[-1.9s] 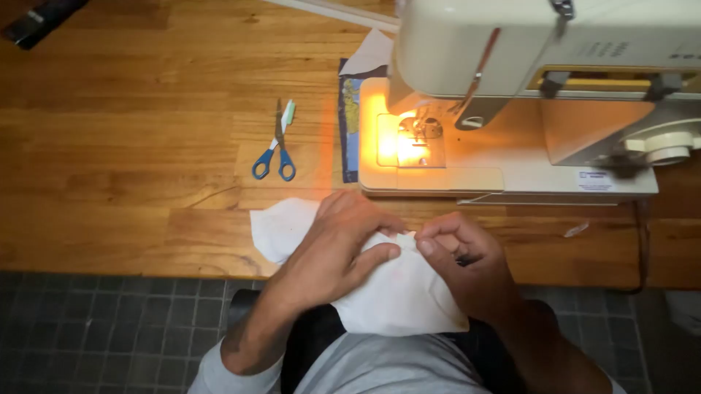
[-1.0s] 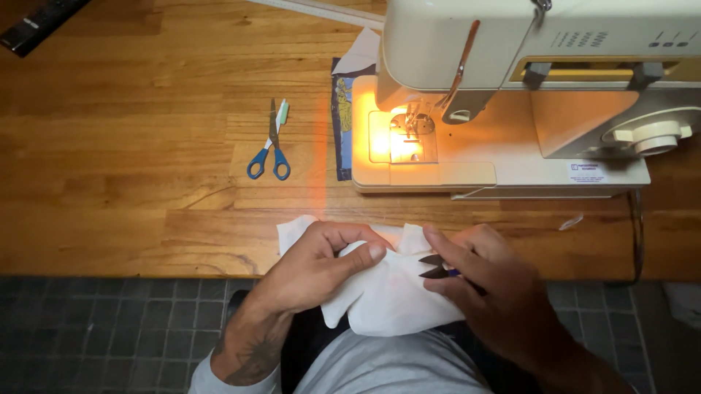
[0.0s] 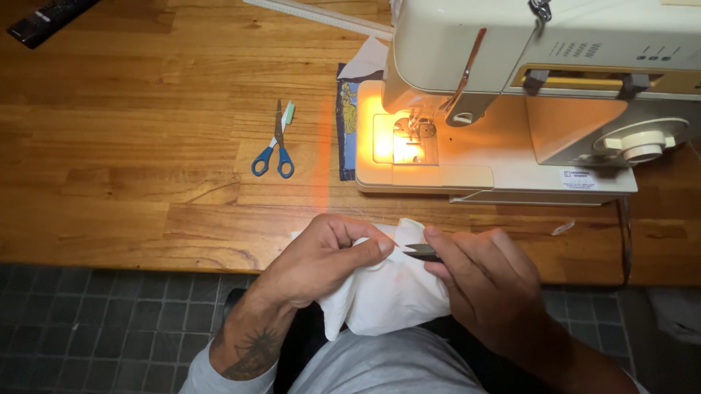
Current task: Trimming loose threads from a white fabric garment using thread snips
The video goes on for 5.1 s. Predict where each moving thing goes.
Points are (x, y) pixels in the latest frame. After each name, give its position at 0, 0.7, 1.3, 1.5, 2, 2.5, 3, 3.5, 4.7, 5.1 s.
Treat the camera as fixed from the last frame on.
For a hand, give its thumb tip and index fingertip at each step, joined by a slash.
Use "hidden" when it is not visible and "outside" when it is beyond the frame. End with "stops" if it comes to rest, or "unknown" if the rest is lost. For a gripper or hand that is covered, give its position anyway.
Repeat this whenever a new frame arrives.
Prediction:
purple-handled thread snips: (429, 254) (424, 253) (432, 261) (431, 260) (429, 258) (429, 253) (455, 269) (426, 272) (420, 269) (419, 271)
left hand: (389, 244)/(397, 260) (392, 243)/(398, 261) (389, 243)/(402, 256) (390, 246)/(402, 255) (393, 242)/(403, 257) (390, 241)/(401, 254) (397, 255)/(390, 246) (368, 260)/(376, 264) (372, 264)/(381, 268) (373, 266)/(379, 268)
right hand: (429, 265)/(431, 232) (425, 264)/(426, 234) (433, 272)/(430, 243) (433, 270)/(425, 245) (429, 268)/(423, 243) (433, 260)/(426, 242) (414, 259)/(424, 256) (424, 287)/(422, 258) (424, 280)/(421, 257) (424, 281)/(422, 256)

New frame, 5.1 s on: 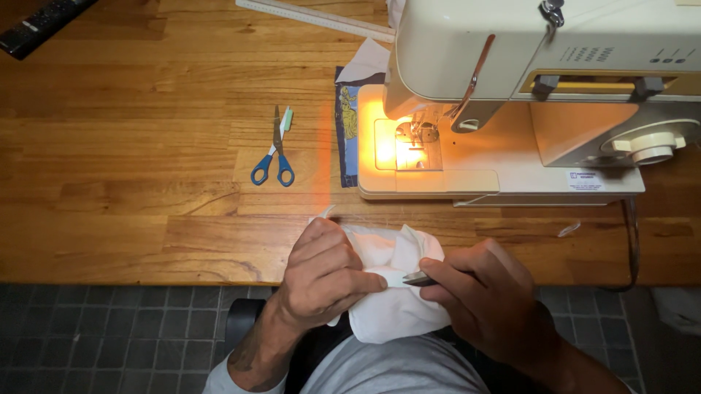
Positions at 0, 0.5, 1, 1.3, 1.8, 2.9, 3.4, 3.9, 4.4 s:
white fabric garment: (392, 289) (394, 288) (396, 286) (396, 277) (397, 270) (410, 272) (412, 276) (413, 281) (423, 303)
purple-handled thread snips: (424, 280) (423, 281) (444, 295) (465, 293) (495, 276) (517, 283) (504, 271) (507, 294) (501, 351)
left hand: (377, 279)/(383, 280) (380, 278)/(386, 279) (381, 277)/(388, 278) (344, 271)/(349, 265) (277, 280)/(282, 288) (305, 271)/(303, 270) (342, 267)/(330, 264) (344, 263)/(340, 257) (364, 308)/(368, 305)
right hand: (429, 291)/(426, 265) (430, 294)/(424, 270) (414, 292)/(424, 281) (471, 280)/(457, 268) (479, 253)/(499, 255) (497, 249)/(520, 264) (479, 268)/(486, 218) (477, 308)/(475, 224) (503, 366)/(482, 345)

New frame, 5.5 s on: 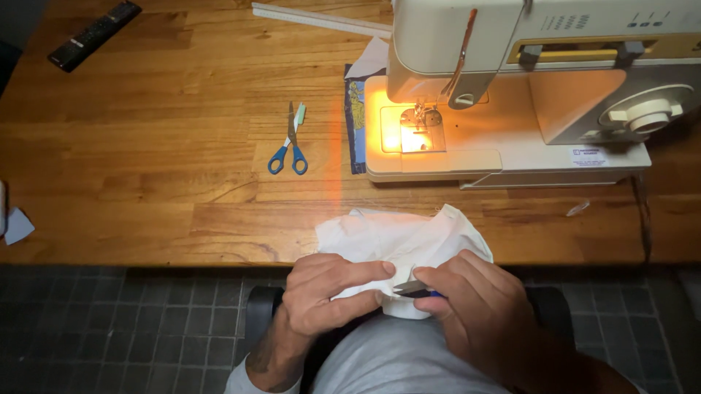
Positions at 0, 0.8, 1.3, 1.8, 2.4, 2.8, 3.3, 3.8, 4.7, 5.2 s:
white fabric garment: (407, 247) (405, 247) (402, 247) (407, 268) (398, 275) (396, 280) (390, 277) (396, 278) (396, 279) (402, 276)
purple-handled thread snips: (419, 290) (414, 291) (418, 288) (480, 234) (468, 251) (471, 254) (453, 254) (461, 257) (467, 252) (473, 250)
left hand: (374, 297)/(384, 291) (373, 299)/(381, 294) (370, 296)/(381, 289) (392, 268)/(359, 244) (357, 250)/(364, 253) (350, 248)/(365, 251) (365, 243)/(364, 232) (353, 235)/(366, 249) (355, 239)/(361, 254) (363, 247)/(364, 244)
right hand: (423, 303)/(420, 278) (418, 304)/(415, 280) (419, 301)/(414, 273) (440, 230)/(435, 240) (432, 244)/(427, 254) (438, 251)/(431, 260) (419, 251)/(416, 261) (428, 252)/(424, 261) (435, 248)/(423, 251) (436, 248)/(424, 241)

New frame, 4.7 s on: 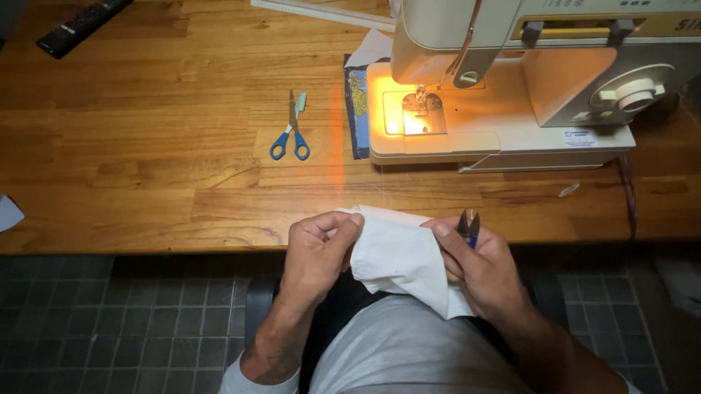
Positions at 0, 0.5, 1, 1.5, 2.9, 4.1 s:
white fabric garment: (401, 257) (406, 256) (387, 244) (389, 247) (408, 248) (376, 232)
purple-handled thread snips: (469, 230) (474, 228) (467, 252) (468, 249) (492, 230) (493, 239)
left hand: (360, 219)/(366, 234) (367, 228)/(368, 226) (322, 207)/(327, 204) (375, 201)/(375, 192) (405, 200)/(410, 186) (295, 145)/(295, 129)
right hand: (438, 227)/(426, 230) (439, 227)/(426, 222) (422, 267)/(426, 241) (424, 258)/(427, 252) (458, 202)/(457, 213) (457, 244)/(449, 248)

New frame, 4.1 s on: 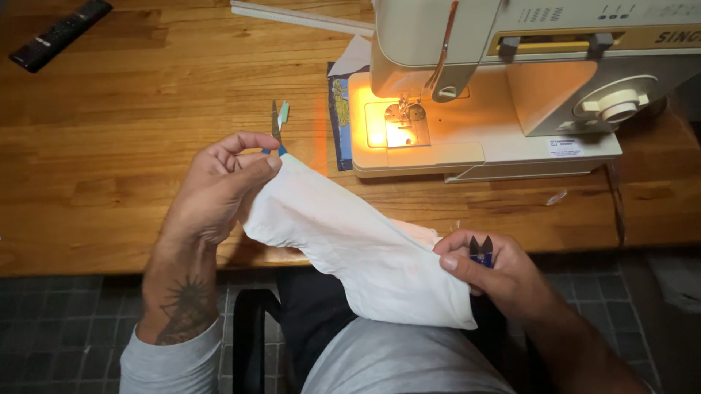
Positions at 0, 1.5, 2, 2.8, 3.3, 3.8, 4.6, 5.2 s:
white fabric garment: (361, 250) (340, 230) (344, 254) (387, 272) (394, 268) (390, 272) (398, 286) (392, 287)
purple-handled thread snips: (481, 253) (478, 246) (584, 283) (504, 225) (555, 195) (537, 210) (532, 234) (473, 260)
left hand: (276, 162)/(276, 146) (249, 138)/(245, 121) (180, 177)/(160, 156) (385, 251)/(385, 256) (368, 275)/(378, 254) (383, 261)/(389, 236) (447, 246)/(449, 251) (423, 235)/(431, 245)
right hand: (445, 259)/(438, 262) (444, 254)/(437, 245) (522, 280)/(497, 267) (467, 265)/(438, 230) (509, 222)/(489, 185) (484, 230)/(475, 189) (472, 211)/(488, 185) (471, 267)/(469, 247)

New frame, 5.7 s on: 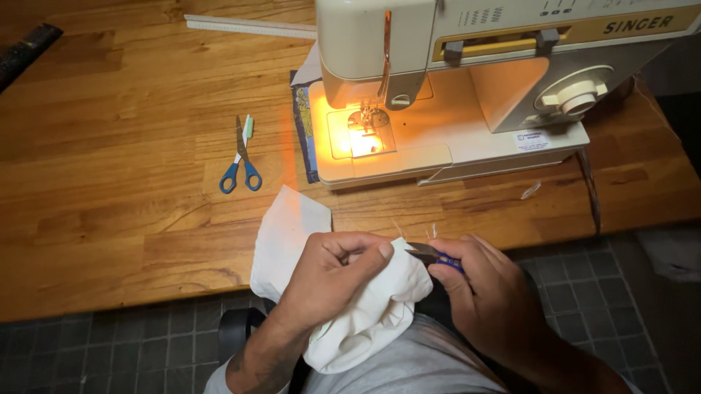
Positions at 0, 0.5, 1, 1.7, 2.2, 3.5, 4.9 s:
white fabric garment: (364, 300) (364, 300) (363, 301) (362, 298) (365, 300) (370, 304) (379, 297)
left hand: (391, 248)/(400, 252) (391, 249)/(401, 255) (388, 250)/(398, 256) (389, 249)/(399, 254) (392, 250)/(402, 257) (374, 274)/(389, 271) (390, 270)/(395, 271)
right hand: (438, 265)/(435, 249) (436, 266)/(434, 248) (436, 264)/(431, 248) (437, 266)/(433, 248) (431, 265)/(430, 250) (435, 279)/(427, 262) (431, 275)/(424, 263)

